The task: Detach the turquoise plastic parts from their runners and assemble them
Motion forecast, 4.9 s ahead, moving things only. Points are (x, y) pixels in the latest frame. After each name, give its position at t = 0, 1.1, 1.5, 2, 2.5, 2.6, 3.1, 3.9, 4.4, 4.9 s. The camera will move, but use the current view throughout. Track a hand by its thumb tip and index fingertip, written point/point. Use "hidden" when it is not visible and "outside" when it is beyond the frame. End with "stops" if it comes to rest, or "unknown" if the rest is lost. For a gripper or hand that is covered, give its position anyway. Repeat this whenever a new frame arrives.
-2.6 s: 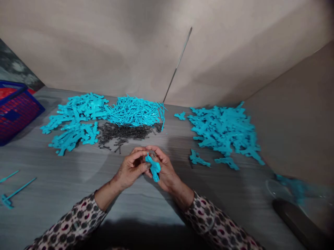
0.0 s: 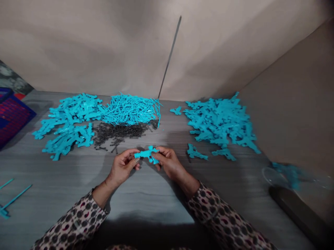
assembled turquoise toy gun: (147, 154) (146, 155) (146, 153) (147, 159) (149, 160) (149, 160) (149, 162) (147, 162) stops
left hand: (143, 159)/(139, 152) (140, 158)/(139, 150) (137, 157)/(137, 152) (138, 160)/(140, 157) (140, 162)/(141, 155) (140, 162)/(142, 155) (141, 163)/(143, 159) stops
right hand: (151, 152)/(153, 157) (150, 151)/(151, 154) (152, 152)/(150, 154) (145, 165)/(142, 156) (146, 163)/(141, 158) (146, 164)/(141, 158) (146, 163)/(141, 159) (145, 164)/(139, 161) stops

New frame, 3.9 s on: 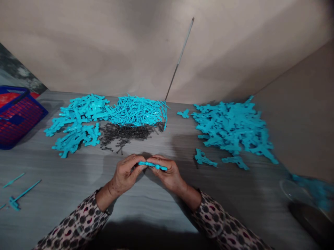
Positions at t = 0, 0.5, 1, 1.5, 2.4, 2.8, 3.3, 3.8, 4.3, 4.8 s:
assembled turquoise toy gun: (153, 165) (152, 165) (151, 165) (150, 165) (151, 165) (152, 165) (153, 165) (145, 157) (152, 165) (151, 166)
left hand: (145, 165)/(148, 162) (144, 164)/(146, 163) (144, 164)/(145, 162) (144, 161)/(145, 162) (145, 163)/(145, 164) (148, 168)/(147, 156) (147, 167)/(149, 158) (142, 160)/(141, 158) (146, 168)/(147, 161) (147, 168)/(148, 166)
right hand: (150, 167)/(145, 164) (150, 168)/(145, 162) (148, 168)/(144, 163) (149, 167)/(144, 162) (149, 168)/(144, 163) (150, 169)/(146, 164) (155, 168)/(149, 167) (157, 164)/(151, 148) (151, 169)/(147, 165) (151, 171)/(146, 168)

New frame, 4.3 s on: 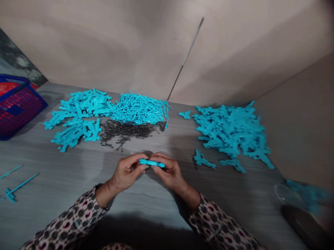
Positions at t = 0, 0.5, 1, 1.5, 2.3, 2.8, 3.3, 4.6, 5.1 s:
assembled turquoise toy gun: (152, 163) (152, 164) (151, 164) (151, 164) (212, 217) (258, 236) hidden (260, 239) (260, 239)
turquoise toy gun half shell: (203, 160) (203, 160) (203, 160) (203, 160) (203, 160) (203, 160) hidden (145, 167) (150, 163)
left hand: (147, 166)/(147, 159) (147, 166)/(148, 164) (146, 164)/(147, 163) (145, 164)/(147, 158) (143, 160)/(142, 147) (143, 162)/(144, 158) (145, 160)/(148, 161) (143, 158)/(147, 155) (140, 150)/(143, 151)
right hand: (151, 167)/(147, 163) (152, 169)/(146, 166) (151, 170)/(145, 168) (149, 166)/(145, 165) (195, 198)/(189, 185) (234, 216)/(243, 199) unknown

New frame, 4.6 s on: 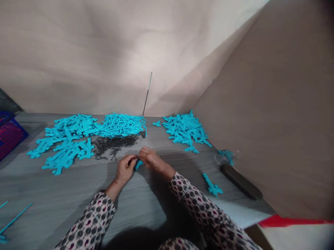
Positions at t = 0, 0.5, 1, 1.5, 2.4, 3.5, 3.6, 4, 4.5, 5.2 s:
thin turquoise plastic rod: hidden hidden (147, 132) (145, 154) (143, 153) (138, 153) (138, 153) (141, 156) (146, 160) (147, 161)
small dark metal spring: hidden (136, 155) (131, 152) (132, 152) (136, 154) (139, 155) (139, 155) hidden hidden (143, 161)
left hand: (136, 160)/(138, 158) (133, 155)/(134, 156) (130, 153)/(132, 153) (131, 154)/(131, 154) (132, 155)/(133, 155) (140, 154)/(138, 155) (142, 155)/(140, 157) (140, 161)/(140, 166) stops
right hand: (139, 158)/(139, 162) (139, 150)/(140, 148) (148, 132)/(148, 134) (151, 154)/(150, 155) (148, 153)/(147, 153) (142, 157)/(142, 153) (142, 157)/(142, 154) (150, 157)/(148, 152) (152, 158)/(148, 161) (153, 160)/(150, 164)

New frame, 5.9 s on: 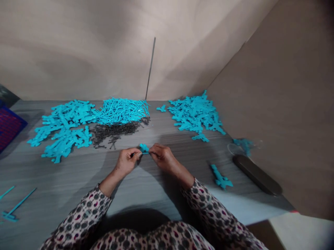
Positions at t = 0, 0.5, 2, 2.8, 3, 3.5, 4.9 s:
thin turquoise plastic rod: (145, 153) (149, 149) (145, 147) stops
left hand: (142, 153)/(141, 158) (142, 155)/(141, 153) (135, 149)/(136, 148) stops
right hand: (152, 152)/(149, 157) (154, 149)/(149, 152) (151, 147)/(148, 151) (151, 147)/(149, 151) (150, 147)/(149, 151) (150, 148)/(149, 151) (152, 147)/(146, 147)

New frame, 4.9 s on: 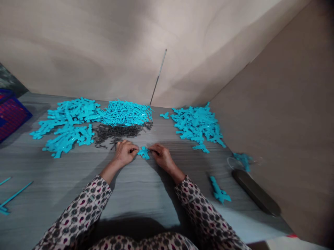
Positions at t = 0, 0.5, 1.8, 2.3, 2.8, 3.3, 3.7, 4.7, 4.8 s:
turquoise toy gun half shell: hidden hidden hidden hidden (53, 146) (54, 151) (131, 146) (145, 148) (145, 149)
left hand: (137, 150)/(138, 152) (137, 150)/(138, 152) (130, 146)/(133, 146) (83, 146)/(85, 142) (74, 143)/(73, 138) (75, 139)/(76, 139) (122, 143)/(123, 141) (145, 148)/(145, 145) (145, 150)/(146, 146)
right hand: (153, 151)/(147, 151) (151, 152)/(145, 154) (151, 151)/(146, 149) (156, 147)/(152, 145) (157, 147)/(153, 145) (157, 146)/(153, 146) (155, 146)/(151, 146) stops

